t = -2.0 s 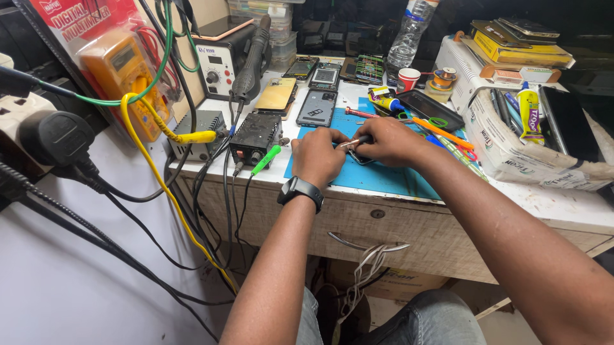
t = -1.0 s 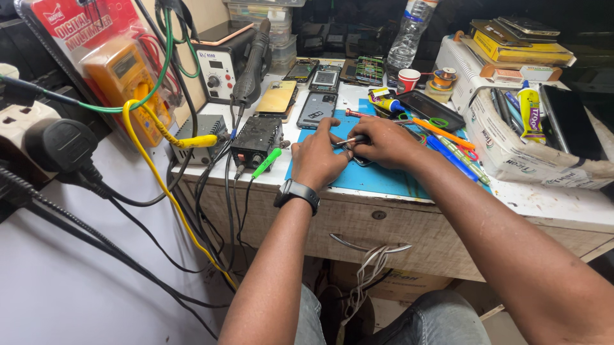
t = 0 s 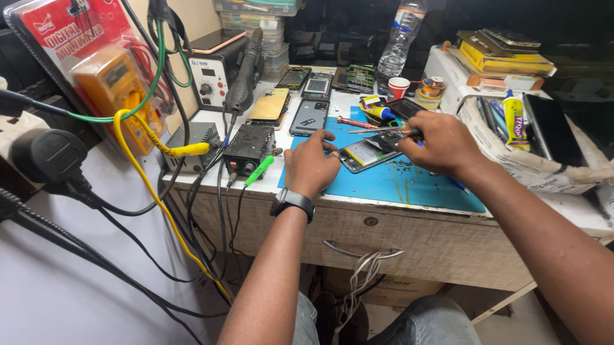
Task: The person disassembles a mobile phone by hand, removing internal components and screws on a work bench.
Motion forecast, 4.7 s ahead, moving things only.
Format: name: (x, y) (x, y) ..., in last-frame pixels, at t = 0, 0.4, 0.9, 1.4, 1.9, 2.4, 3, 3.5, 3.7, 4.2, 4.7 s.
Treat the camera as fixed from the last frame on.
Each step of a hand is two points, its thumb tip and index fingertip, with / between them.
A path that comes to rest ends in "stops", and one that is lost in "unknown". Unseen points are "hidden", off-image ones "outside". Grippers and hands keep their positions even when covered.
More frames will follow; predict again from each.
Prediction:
small precision screwdriver: hidden hidden hidden hidden hidden hidden hidden hidden hidden (351, 156) (338, 158)
right hand: (403, 143)/(413, 138) (375, 151)/(372, 142) (372, 169)/(357, 163) (366, 170)/(350, 162) (365, 168)/(356, 162) (362, 163)/(355, 158) (360, 166)/(355, 162) (361, 166)/(355, 161) (359, 166)/(355, 162) (353, 164)/(352, 155) (346, 165)/(347, 154)

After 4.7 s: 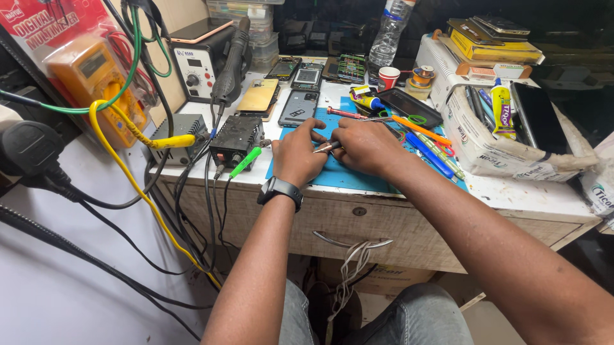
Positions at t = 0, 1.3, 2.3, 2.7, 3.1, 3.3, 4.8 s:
opened phone with exposed battery: hidden (365, 141) (368, 140) (369, 140) (366, 139) (365, 138) (345, 112)
small precision screwdriver: (328, 148) (421, 127) (450, 119) (447, 106) (445, 104) (444, 104) hidden
left hand: (327, 149)/(323, 128) (328, 147)/(323, 128) (333, 147)/(324, 133) (363, 150)/(335, 136) (360, 153)/(336, 127) (358, 139)/(342, 137) (343, 109)/(341, 113)
right hand: (337, 155)/(337, 144) (410, 119)/(421, 135) (436, 109)/(442, 113) (448, 110)/(437, 112) (443, 110)/(434, 112) (442, 111)/(434, 112) (362, 131)/(358, 119)

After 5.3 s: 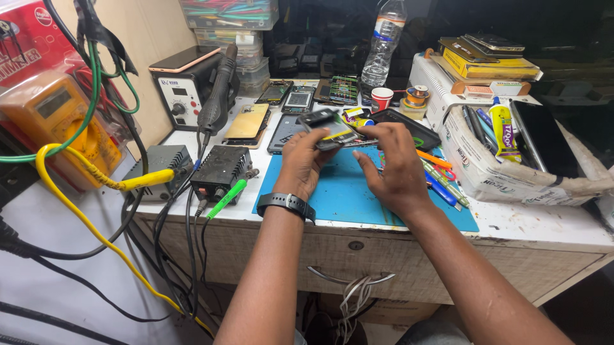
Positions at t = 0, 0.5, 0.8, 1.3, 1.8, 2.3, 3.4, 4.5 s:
opened phone with exposed battery: (328, 129) (309, 118) (306, 121) (320, 121) (317, 123) (313, 126) (320, 120) (323, 122)
left hand: (325, 128)/(322, 131) (308, 121)/(303, 123) (307, 121)/(300, 124) (334, 129)/(319, 124) (342, 134)/(326, 119) (338, 137)/(303, 122) (344, 138)/(313, 115) (346, 139)/(314, 119)
right hand: (358, 154)/(364, 132) (324, 184)/(327, 177) (325, 176)/(331, 171) (352, 146)/(354, 143) (357, 142)/(356, 136) (358, 141)/(358, 137) (355, 146)/(362, 137) (358, 147)/(368, 135)

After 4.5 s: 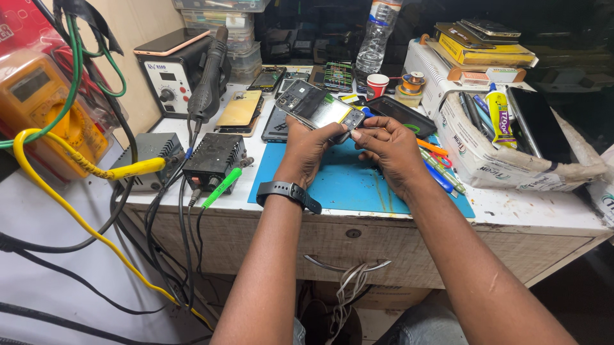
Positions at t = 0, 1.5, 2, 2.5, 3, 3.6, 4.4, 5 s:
opened phone with exposed battery: (319, 109) (313, 109) (320, 113) (287, 109) (286, 111) (300, 115) (319, 115) (327, 111)
left hand: (343, 127)/(310, 106) (342, 131)/(303, 104) (342, 135)/(311, 108) (314, 115)/(278, 106) (312, 117)/(275, 107) (325, 123)/(286, 110) (332, 124)/(317, 111) (324, 119)/(324, 114)
right hand: (356, 135)/(365, 123) (355, 134)/(354, 122) (360, 128)/(360, 128) (337, 150)/(334, 144) (344, 152)/(340, 146) (350, 122)/(351, 121) (331, 129)/(341, 104) (334, 140)/(355, 107)

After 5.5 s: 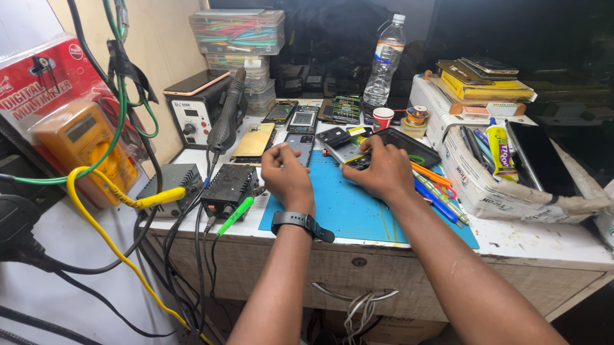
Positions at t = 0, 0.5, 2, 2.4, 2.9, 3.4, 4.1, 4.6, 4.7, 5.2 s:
opened phone with exposed battery: (346, 149) (354, 149) (342, 156) (333, 160) stops
grey phone back cover: (299, 148) (305, 146) (306, 170) (301, 175) (301, 172) (305, 165) (310, 159) stops
left hand: (284, 145)/(289, 147) (314, 169)/(285, 153) (313, 187)/(299, 187) (316, 189)/(304, 189) (317, 191)/(308, 196) (320, 192)/(309, 198) (319, 192)/(284, 154) (313, 193)/(279, 151) (311, 193)/(280, 151) (295, 196)/(279, 150)
right hand: (344, 172)/(367, 151) (342, 171)/(368, 156) (339, 169)/(342, 170) (337, 180)/(340, 175) (335, 182)/(341, 185) stops

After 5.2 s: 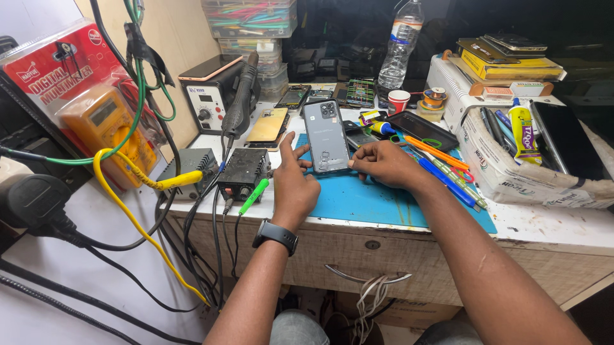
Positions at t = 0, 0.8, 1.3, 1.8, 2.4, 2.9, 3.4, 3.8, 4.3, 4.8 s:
opened phone with exposed battery: (358, 136) (358, 136) (358, 136) (358, 136) (358, 136) (341, 132) (351, 108) (343, 107) (391, 111) (382, 116)
grey phone back cover: (326, 137) (323, 134) (324, 133) (317, 135) (303, 143) stops
left hand: (307, 178)/(291, 132) (302, 170)/(290, 134) (303, 171)/(292, 132) (320, 162)/(293, 135) (323, 164)/(287, 139) (323, 161)/(291, 135) (324, 94)/(334, 110) (328, 111)/(352, 109) (376, 129)/(388, 135) (379, 133)/(387, 145)
right hand: (351, 165)/(353, 168) (350, 165)/(352, 166) (349, 164)/(351, 166) (349, 147)/(350, 155) (339, 139)/(337, 144) (357, 157)/(361, 144) (364, 138)/(361, 118) (361, 139)/(364, 129) (394, 106)/(395, 100) (394, 104)/(398, 103)

